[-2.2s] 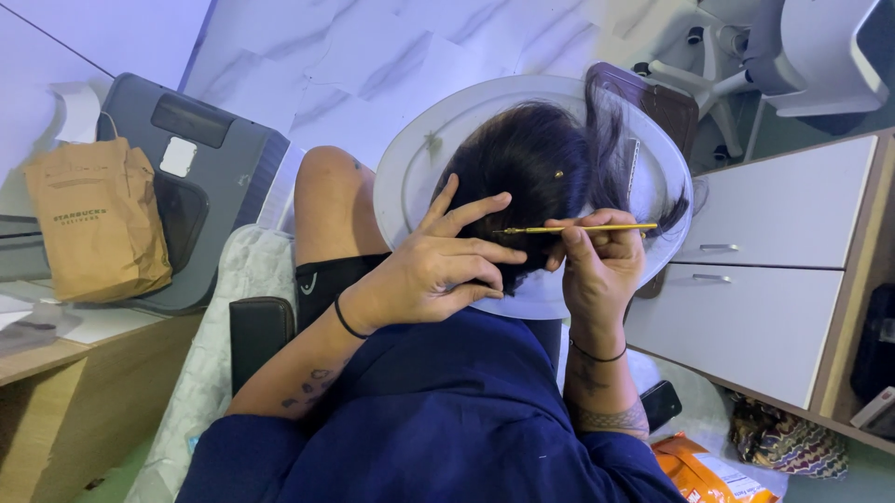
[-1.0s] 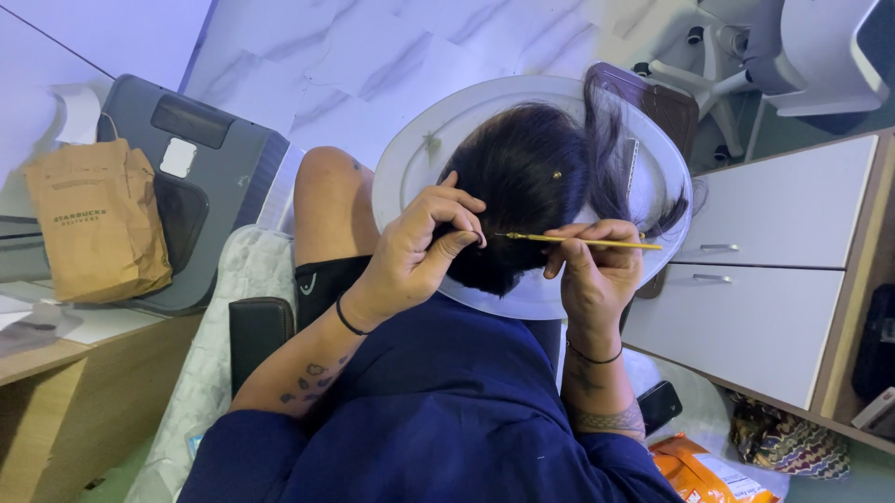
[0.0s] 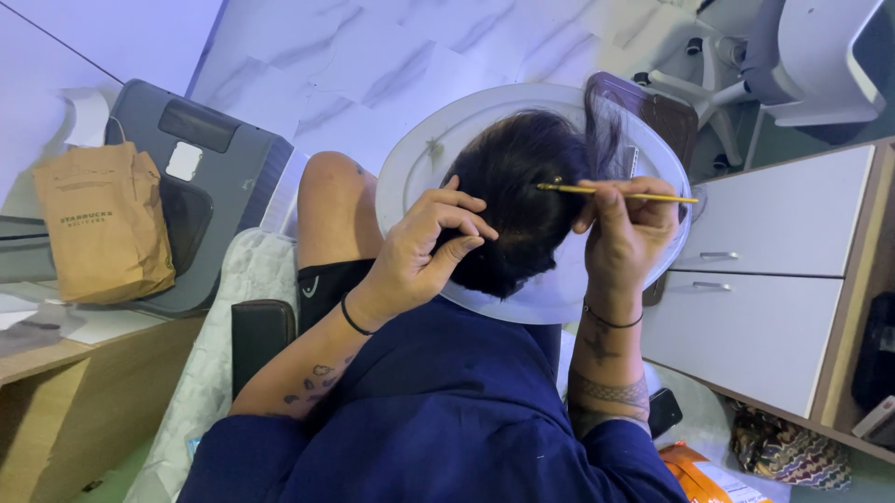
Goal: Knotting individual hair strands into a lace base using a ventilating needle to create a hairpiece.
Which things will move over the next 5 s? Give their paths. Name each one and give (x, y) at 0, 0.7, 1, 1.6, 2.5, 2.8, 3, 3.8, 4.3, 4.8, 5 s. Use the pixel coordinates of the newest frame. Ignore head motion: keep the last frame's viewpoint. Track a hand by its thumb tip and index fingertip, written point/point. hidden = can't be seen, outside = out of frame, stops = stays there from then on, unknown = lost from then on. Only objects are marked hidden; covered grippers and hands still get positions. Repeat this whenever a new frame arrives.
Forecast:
gold ventilating needle: (617, 193) (595, 246) (586, 249) (586, 241) (577, 238) (580, 238) (591, 236) (594, 229) (678, 178) (667, 207) (669, 219)
left hand: (482, 237)/(477, 237) (513, 288)/(504, 284) (511, 290)/(502, 285) (510, 290)/(500, 286) (471, 233)/(468, 236) (476, 232)/(471, 235) (479, 233)/(475, 236) (480, 233)/(477, 235) (480, 236)/(473, 235) (493, 283)/(483, 281) (509, 289)/(500, 285)
right hand: (607, 189)/(624, 192) (596, 240)/(611, 238) (572, 251)/(598, 248) (574, 244)/(594, 238) (566, 239)/(586, 233) (569, 239)/(590, 234) (583, 235)/(602, 233) (583, 227)/(602, 229) (682, 177)/(685, 185) (653, 196)/(652, 205) (676, 212)/(671, 220)

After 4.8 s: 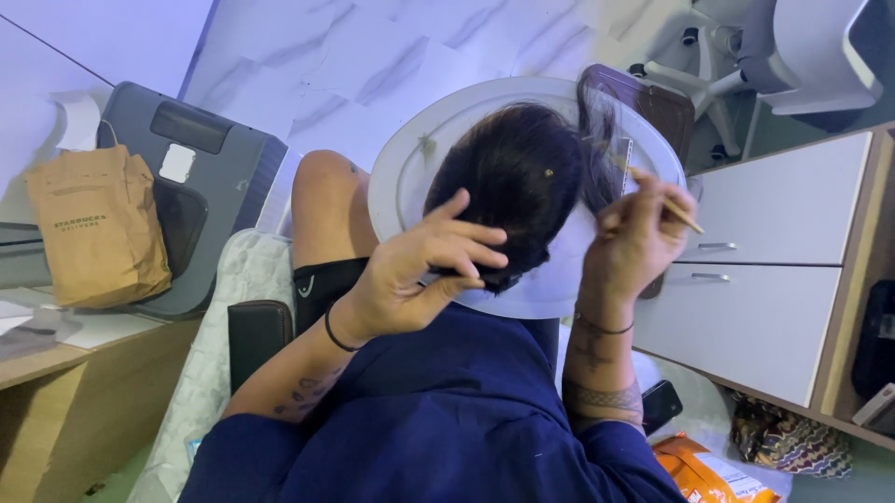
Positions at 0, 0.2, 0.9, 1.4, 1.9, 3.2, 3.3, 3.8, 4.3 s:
gold ventilating needle: (661, 198) (664, 210) (579, 244) (578, 235) (569, 229) (586, 248) (582, 245) (660, 171) (628, 188)
left hand: (485, 278)/(475, 277) (503, 284)/(493, 281) (502, 289)/(492, 284) (503, 290)/(493, 284) (480, 245)/(473, 240) (472, 229)/(469, 231) (473, 229)/(469, 231) (476, 234)/(471, 234) (483, 275)/(476, 273)
right hand: (648, 187)/(647, 196) (670, 203)/(665, 211) (567, 244)/(592, 242) (571, 234)/(589, 230) (559, 228)/(578, 223) (574, 244)/(593, 245) (574, 242)/(592, 243) (662, 169)/(669, 179) (631, 187)/(637, 199)

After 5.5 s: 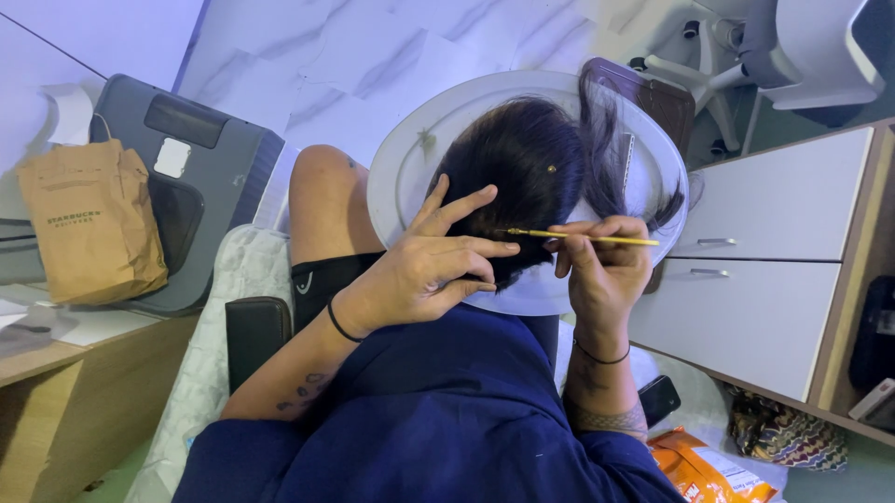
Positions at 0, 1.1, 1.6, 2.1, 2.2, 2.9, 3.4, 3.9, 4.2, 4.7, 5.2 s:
gold ventilating needle: (582, 236) (573, 229) (583, 230) (580, 234) (579, 233) (586, 235) (639, 176) (602, 233) (585, 238) (581, 228) (573, 226)
left hand: (500, 287)/(490, 284) (469, 229)/(465, 231) (480, 227)/(477, 229) (472, 227)/(468, 229) (473, 226)/(470, 228) (479, 225)/(476, 228) (481, 236)/(473, 236) (508, 286)/(499, 280) (508, 286)/(497, 283) (508, 287)/(498, 284) (482, 242)/(473, 236)
right hand: (574, 234)/(601, 232) (566, 229)/(586, 222) (578, 230)/(597, 227) (574, 234)/(593, 231) (575, 232)/(595, 229) (584, 234)/(598, 235) (644, 171)/(653, 177) (617, 225)/(623, 226) (578, 239)/(601, 234) (577, 228)/(594, 223) (564, 228)/(585, 218)

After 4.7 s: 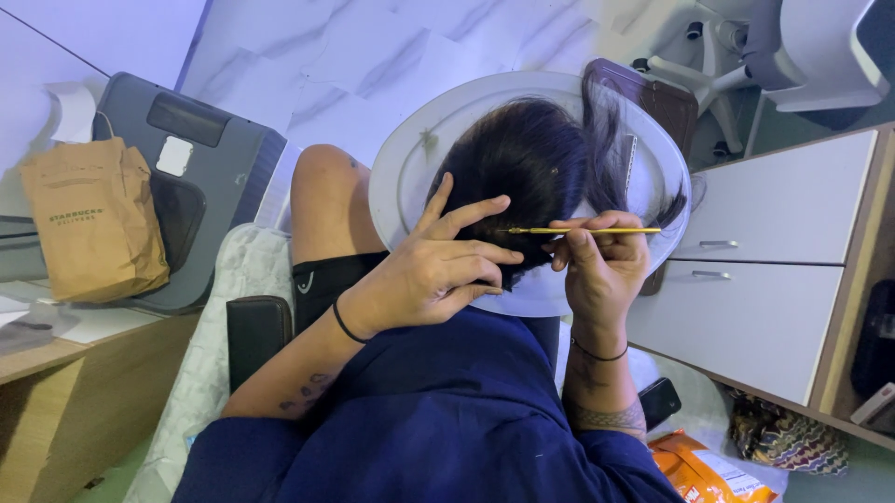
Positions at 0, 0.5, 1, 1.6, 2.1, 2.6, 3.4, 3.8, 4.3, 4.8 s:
gold ventilating needle: (583, 231) (574, 228) (576, 229) (578, 243) (595, 228) (611, 213) (710, 187) (622, 237) (585, 245) (583, 228)
left hand: (509, 289)/(499, 285) (483, 243)/(474, 238) (471, 227)/(468, 230) (480, 229)/(475, 232) (484, 229)/(480, 230) (485, 231)/(482, 233) (483, 240)/(477, 239) (502, 275)/(495, 283) stops
right hand: (579, 230)/(596, 225) (566, 230)/(587, 220) (568, 230)/(589, 222) (570, 243)/(592, 241) (589, 226)/(605, 228) (604, 208)/(620, 212) (696, 174)/(696, 185) (626, 230)/(630, 235) (575, 246)/(599, 248) (574, 228)/(594, 227)

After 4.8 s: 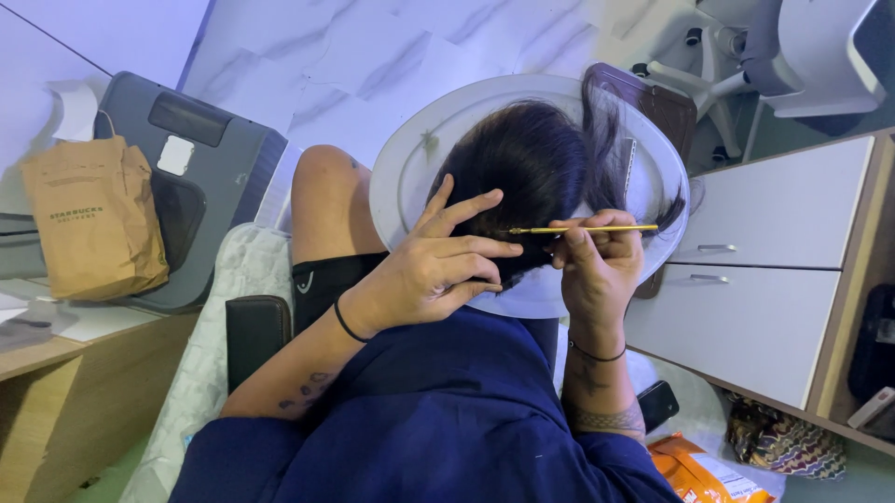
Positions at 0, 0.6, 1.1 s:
left hand: (499, 278)/(494, 284) (482, 230)/(476, 226) (477, 229)/(472, 232)

